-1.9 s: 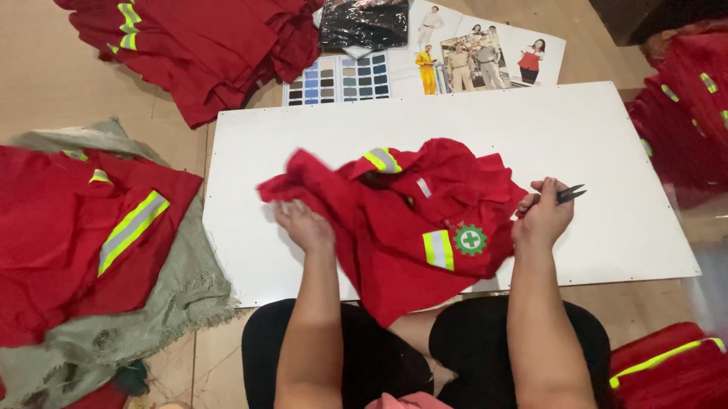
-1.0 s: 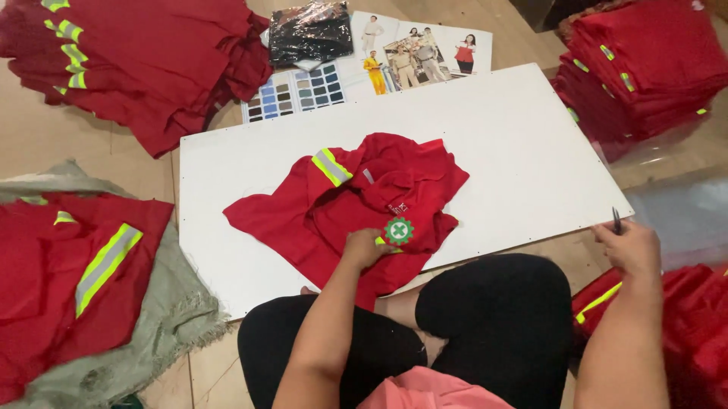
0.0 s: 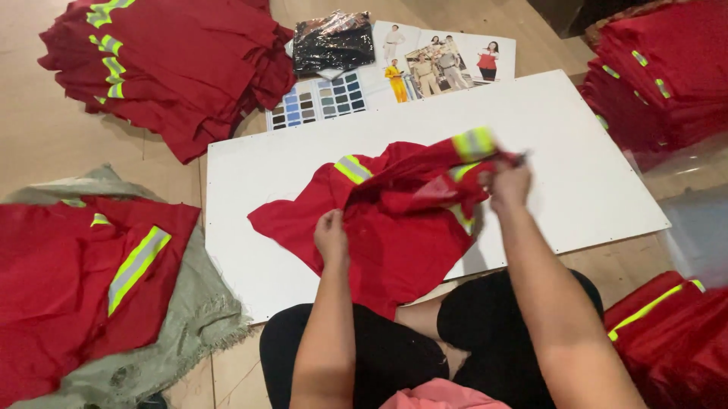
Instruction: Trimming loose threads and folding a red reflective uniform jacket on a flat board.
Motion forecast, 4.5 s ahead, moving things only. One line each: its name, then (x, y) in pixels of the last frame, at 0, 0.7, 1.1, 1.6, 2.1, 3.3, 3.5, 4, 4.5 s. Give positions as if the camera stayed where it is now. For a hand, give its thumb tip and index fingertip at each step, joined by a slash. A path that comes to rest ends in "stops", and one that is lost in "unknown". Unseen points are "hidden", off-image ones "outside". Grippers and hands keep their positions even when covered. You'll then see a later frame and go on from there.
red reflective uniform jacket: (387, 222) (405, 202) (406, 206) (410, 208) (425, 204) (433, 205) (430, 202) (424, 205) (429, 198)
red and black thread snips: (520, 161) (430, 220) (423, 210) (470, 179) (430, 203) hidden hidden hidden hidden
left hand: (340, 213)/(338, 210) (404, 246)/(392, 233) (389, 220)/(385, 207) (333, 223)/(325, 226) (420, 251)/(420, 238) (272, 231)/(274, 230) (350, 209)/(319, 209) (296, 199)/(268, 199) (300, 296)/(310, 269)
right hand: (496, 159)/(501, 154) (424, 227)/(421, 223) (417, 219)/(414, 210) (455, 181)/(459, 170) (424, 218)/(418, 207) (463, 220)/(459, 211) (456, 216)/(452, 207) stops

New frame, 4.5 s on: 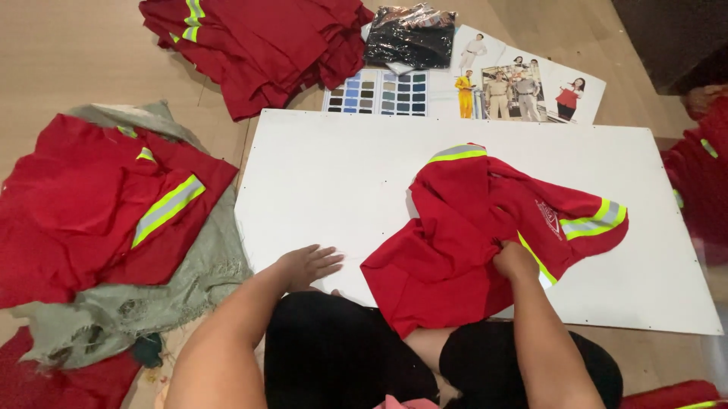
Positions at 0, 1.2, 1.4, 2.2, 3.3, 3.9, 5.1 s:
red reflective uniform jacket: (475, 233) (491, 256) (488, 257) (484, 248) (450, 240) (454, 243) (406, 224)
red and black thread snips: hidden (436, 327) (428, 347) (431, 295) (623, 267) (531, 231) (476, 240)
left hand: (321, 292)/(338, 267) (397, 246)/(386, 237) (408, 250)/(397, 244) (387, 217)/(387, 224) (366, 237)/(372, 236) (445, 263)/(447, 257) (359, 198)/(352, 213)
right hand: (499, 258)/(500, 247) (438, 346)/(432, 344) (434, 369)/(426, 367) (424, 319)/(419, 313) (609, 258)/(618, 258) (516, 234)/(529, 228) (453, 254)/(475, 227)

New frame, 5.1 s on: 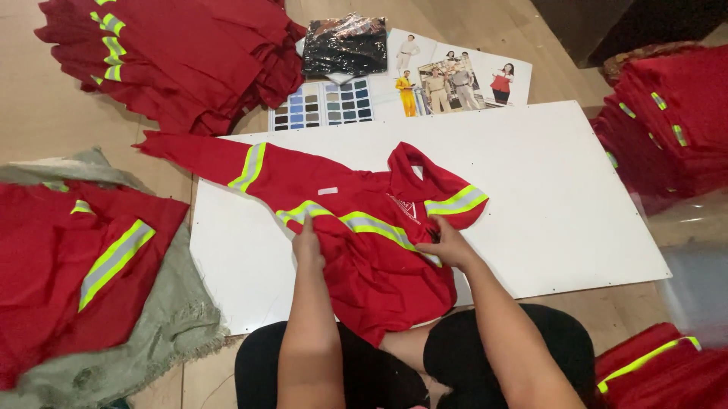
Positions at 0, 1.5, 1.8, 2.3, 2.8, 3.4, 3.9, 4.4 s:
red reflective uniform jacket: (364, 227) (347, 254) (351, 257) (359, 263) (379, 176) (379, 255) (383, 244) (387, 237)
red and black thread snips: (433, 232) (493, 248) (510, 230) (544, 194) (592, 143) (533, 270) (464, 252) (409, 238)
left hand: (309, 210)/(307, 226) (234, 236)/(228, 233) (234, 248)/(231, 250) (218, 245)/(221, 243) (210, 154)/(207, 143) (273, 309)/(264, 294) (414, 340)/(408, 302) (391, 259)/(393, 251)
right hand: (413, 250)/(431, 219) (476, 252)/(483, 259) (433, 296)/(441, 288) (493, 253)/(513, 212) (579, 127)/(580, 126) (528, 279)/(523, 280) (437, 270)/(417, 258) (405, 244)/(405, 236)

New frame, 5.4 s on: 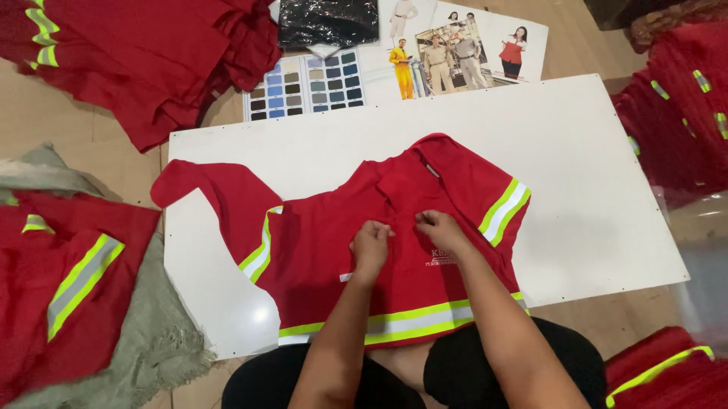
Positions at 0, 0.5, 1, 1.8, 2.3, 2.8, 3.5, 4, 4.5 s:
red reflective uniform jacket: (387, 239) (388, 233) (391, 240) (383, 235) (386, 242) (373, 258) (379, 241) stops
red and black thread snips: (423, 219) (425, 222) (426, 224) (428, 227) (425, 242) (420, 265) (360, 268) (354, 269) (351, 272)
left hand: (384, 227)/(386, 230) (410, 242)/(404, 229) (382, 221)/(386, 223) (397, 248)/(398, 243) (238, 235)/(233, 231) (314, 261)/(317, 257) (335, 264)/(333, 262) stops
right hand: (420, 227)/(419, 217) (419, 228)/(420, 222) (420, 232)/(421, 224) (423, 236)/(423, 228) (422, 251)/(421, 242) (423, 278)/(413, 262) (359, 276)/(362, 260) (362, 280)/(359, 260) (359, 283)/(362, 272)

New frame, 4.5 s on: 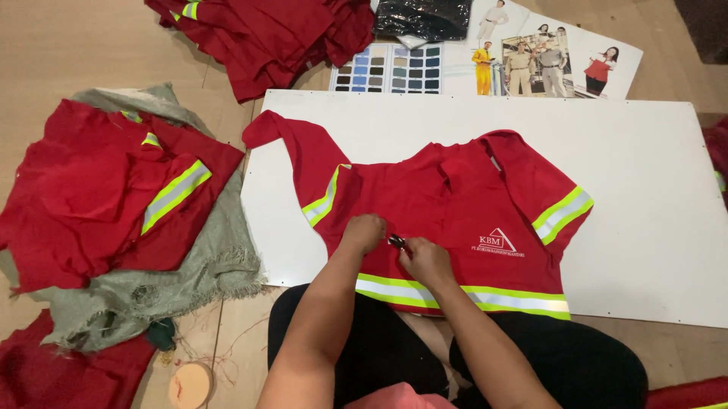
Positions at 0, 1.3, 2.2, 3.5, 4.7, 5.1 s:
red and black thread snips: (398, 242) (514, 198) (588, 256) stops
left hand: (382, 232)/(381, 234) (347, 197)/(331, 174) (444, 272)/(440, 268) (444, 225)/(443, 228) (446, 222)/(445, 224) (457, 220)/(450, 226)
right hand: (403, 254)/(407, 246) (511, 208)/(513, 204) (450, 229)/(458, 227) (454, 227)/(456, 226) (459, 222)/(457, 225) (458, 224)/(460, 230)

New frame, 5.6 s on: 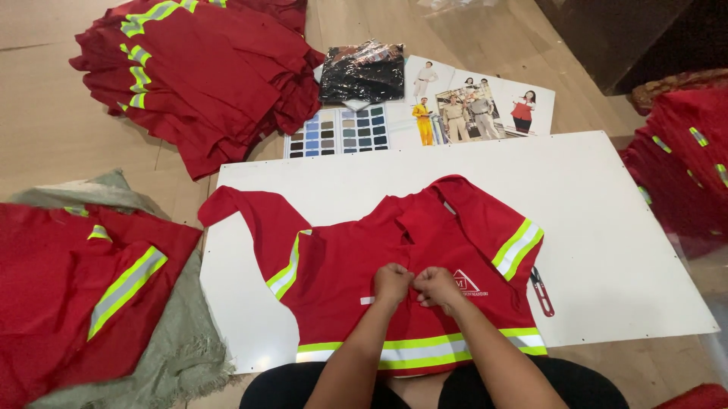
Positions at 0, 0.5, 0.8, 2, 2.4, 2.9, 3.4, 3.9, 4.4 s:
left hand: (409, 276)/(406, 274) (407, 277)/(405, 275) (405, 276)/(400, 269) (402, 281)/(398, 263) (392, 269)/(397, 255) (401, 266)/(405, 263) (407, 263)/(407, 265) (400, 258)/(399, 259) (400, 260)/(400, 263)
right hand: (413, 283)/(418, 282) (416, 281)/(416, 281) (416, 282)/(417, 282) (416, 273)/(417, 267) (414, 268)/(415, 258) (414, 262)/(421, 261) (415, 266)/(415, 262) (420, 262)/(416, 262) (409, 266)/(407, 259)

